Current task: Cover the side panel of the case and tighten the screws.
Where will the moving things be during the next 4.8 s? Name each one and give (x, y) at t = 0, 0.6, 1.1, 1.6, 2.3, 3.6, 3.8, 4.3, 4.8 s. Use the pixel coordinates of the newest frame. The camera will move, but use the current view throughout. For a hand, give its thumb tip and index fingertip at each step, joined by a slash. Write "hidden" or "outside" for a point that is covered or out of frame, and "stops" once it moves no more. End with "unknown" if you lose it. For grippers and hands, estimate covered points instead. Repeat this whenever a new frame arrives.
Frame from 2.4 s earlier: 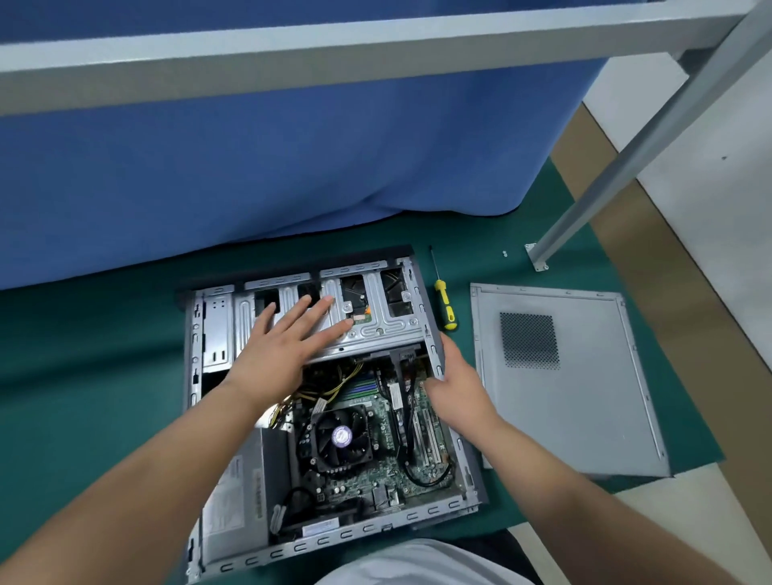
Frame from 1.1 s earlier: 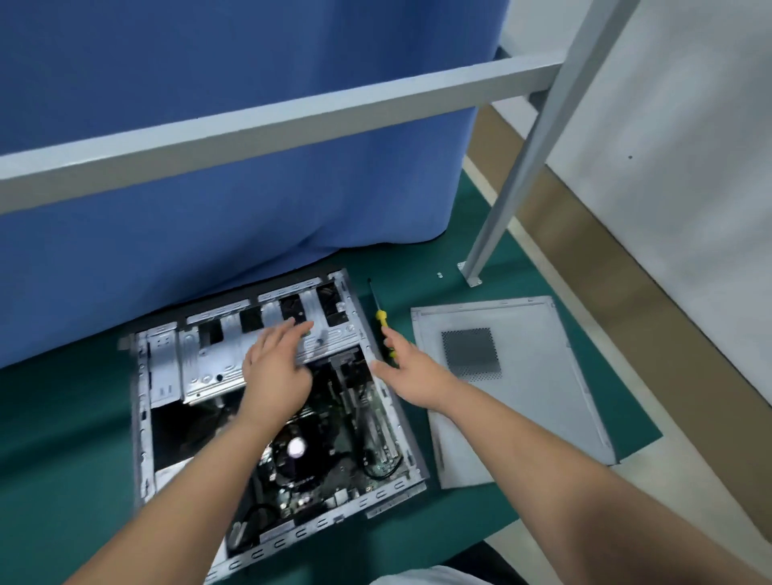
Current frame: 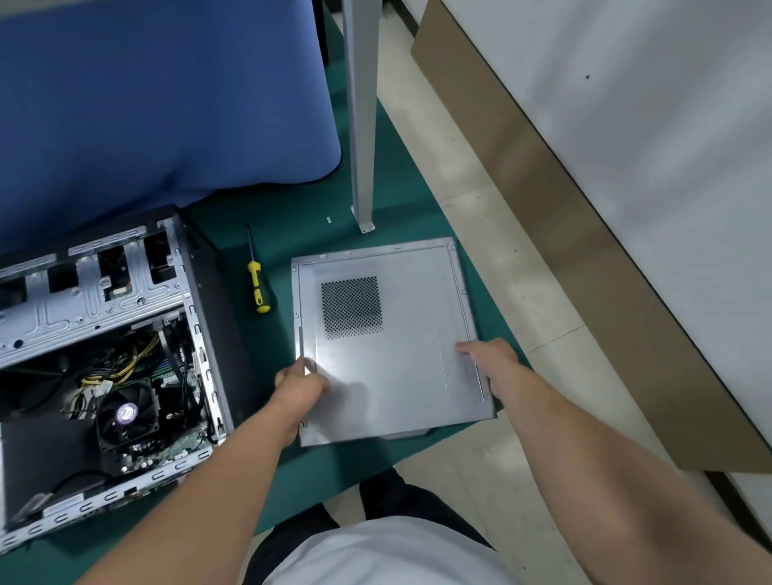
gray vented case side panel: (388, 340) (330, 353) (213, 337) (184, 364) (81, 401) (87, 388) (88, 387) (88, 380) (49, 404)
left hand: (323, 385)/(326, 370) (356, 312)/(346, 293) (185, 312)/(204, 302) outside/(14, 348) outside outside outside outside outside
right hand: (455, 347)/(476, 352) (386, 307)/(358, 327) (217, 380)/(234, 356) (297, 343)/(319, 338) (195, 337)/(215, 333) (142, 355)/(164, 302) (143, 355)/(167, 304) (144, 358)/(166, 311) (181, 480)/(193, 423)

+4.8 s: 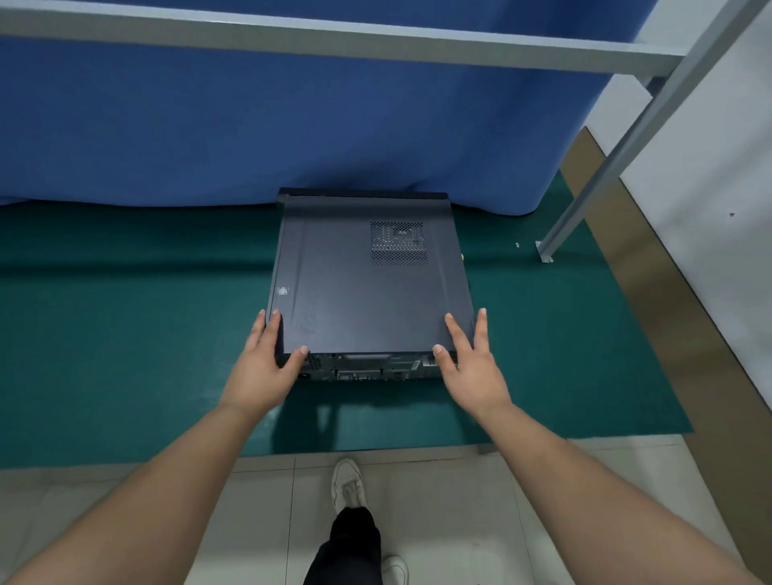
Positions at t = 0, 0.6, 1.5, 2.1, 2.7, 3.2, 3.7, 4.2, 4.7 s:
small silver screw: (517, 246) (517, 246) (517, 246) (517, 246) (517, 246) (517, 246) (521, 252) (472, 222) (462, 236)
left hand: (300, 347)/(275, 311) (291, 353)/(264, 319) (338, 302)/(325, 272) (333, 303)/(317, 274) (422, 256)/(418, 239) (458, 227)/(458, 223) (457, 226)/(457, 223) (467, 219)/(473, 215) (460, 237)/(467, 230)
right hand: (440, 348)/(449, 318) (454, 349)/(452, 321) (415, 307)/(435, 277) (418, 308)/(438, 279) (476, 275)/(477, 278) (528, 249)/(529, 250) (524, 254)/(522, 256) (473, 225)/(474, 222) (462, 238)/(465, 231)

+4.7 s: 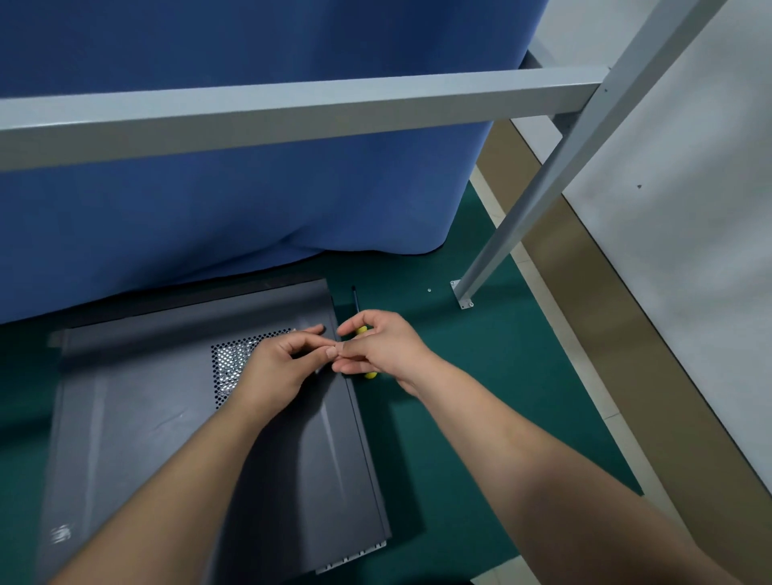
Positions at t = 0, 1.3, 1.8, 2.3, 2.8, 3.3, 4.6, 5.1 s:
yellow and green screwdriver: (363, 334) (374, 317) (325, 426) (293, 503) (339, 584) outside outside outside
small silver screw: (338, 347) (302, 322) (249, 365) (208, 434) (259, 497) (351, 580) (373, 546) (370, 556)
left hand: (334, 352)/(341, 344) (295, 328)/(302, 323) (248, 376)/(243, 367) (219, 441)/(213, 437) (262, 502)/(261, 506) outside/(367, 583) (371, 554)/(384, 552) (361, 584)/(363, 555)
right hand: (338, 351)/(342, 334) (376, 324)/(376, 329) (329, 425)/(325, 432) (300, 504)/(296, 490) outside/(349, 553) outside outside outside

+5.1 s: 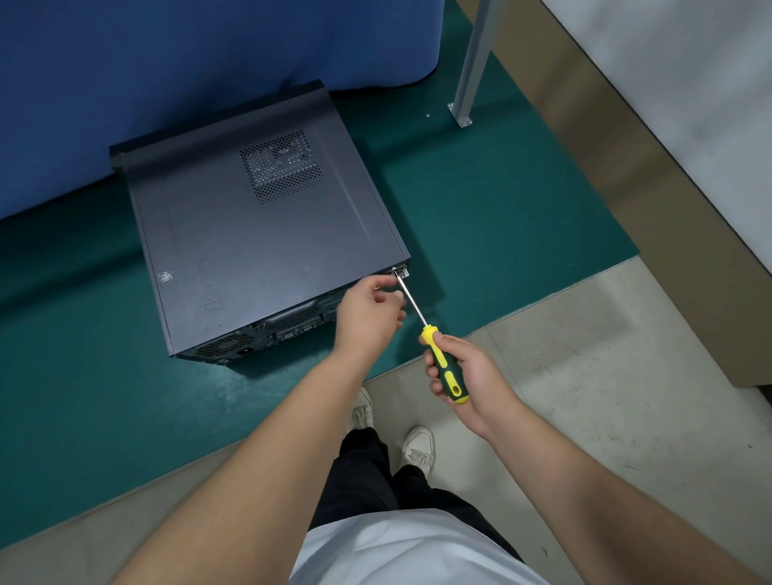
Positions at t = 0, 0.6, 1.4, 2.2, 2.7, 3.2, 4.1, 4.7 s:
yellow and green screwdriver: (432, 337) (431, 335) (428, 336) (425, 325) (427, 322) (423, 324) (433, 208) (437, 106)
left hand: (391, 293)/(390, 280) (416, 296)/(410, 295) (431, 303)/(409, 300) (411, 298)/(390, 272) (416, 290)/(391, 271) (406, 290)/(389, 271) (382, 182)/(387, 167) (348, 122)/(353, 135)
right hand: (432, 336)/(416, 345) (437, 332)/(430, 344) (423, 350)/(437, 348) (425, 335)/(426, 344) (425, 322)/(433, 334) (416, 326)/(425, 334) (410, 221)/(422, 231) (428, 114)/(431, 121)

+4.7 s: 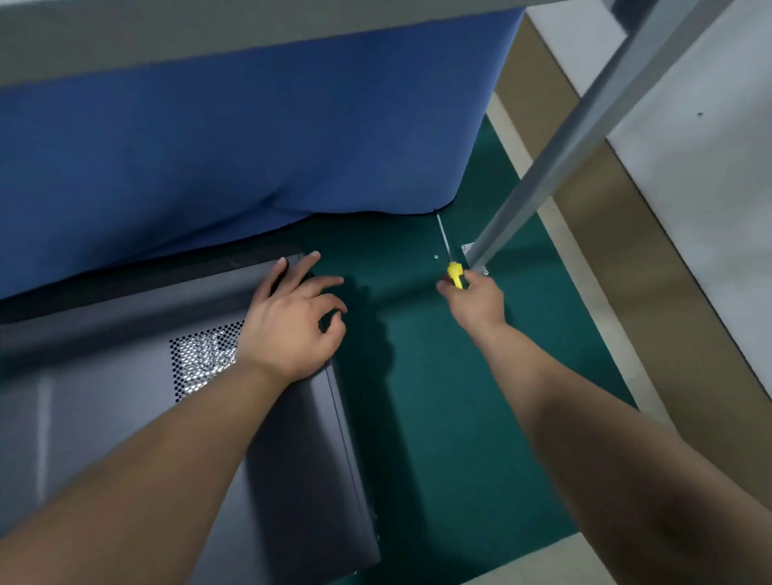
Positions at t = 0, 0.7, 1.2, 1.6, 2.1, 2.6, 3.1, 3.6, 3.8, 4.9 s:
yellow and green screwdriver: (456, 273) (442, 249) (400, 309) (280, 488) outside outside outside outside outside outside
small silver screw: (435, 257) (406, 290) (372, 329) (240, 516) outside outside outside outside outside outside
left hand: (335, 314)/(341, 315) (335, 311)/(340, 315) (346, 322)/(357, 312) (236, 519)/(229, 519) outside outside outside outside outside outside
right hand: (443, 280)/(446, 290) (442, 262)/(440, 268) (382, 330)/(378, 331) (247, 508)/(241, 520) outside outside outside outside outside outside

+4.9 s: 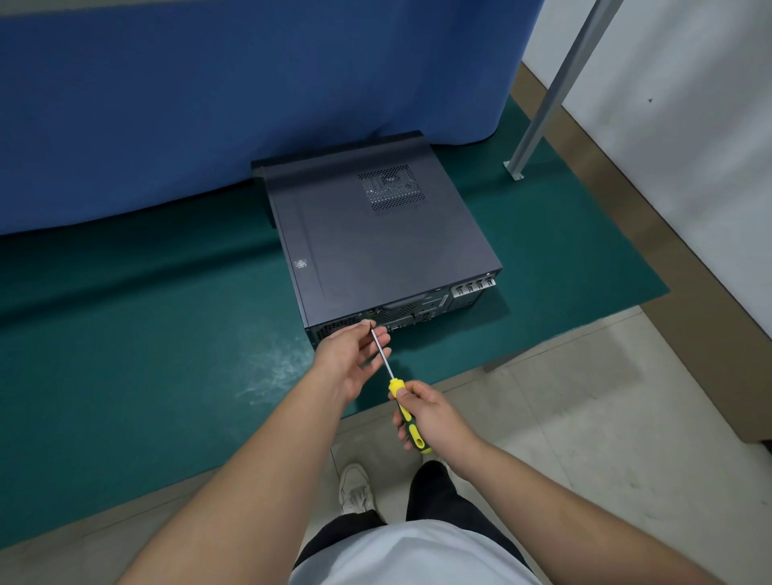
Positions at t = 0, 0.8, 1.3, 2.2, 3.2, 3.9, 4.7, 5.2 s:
yellow and green screwdriver: (398, 388) (397, 378) (397, 375) stops
left hand: (368, 326)/(376, 326) (370, 320)/(376, 325) (335, 332)/(349, 297) (338, 337)/(349, 294) (339, 339)/(349, 295) (340, 340)/(350, 294) (380, 334)/(386, 323) (377, 328)/(376, 321)
right hand: (399, 391)/(390, 401) (397, 380)/(388, 390) (384, 382)/(396, 384) (384, 372)/(392, 381) (385, 366)/(382, 386) (384, 365)/(383, 381) (396, 358)/(388, 378) (396, 375)/(382, 385)

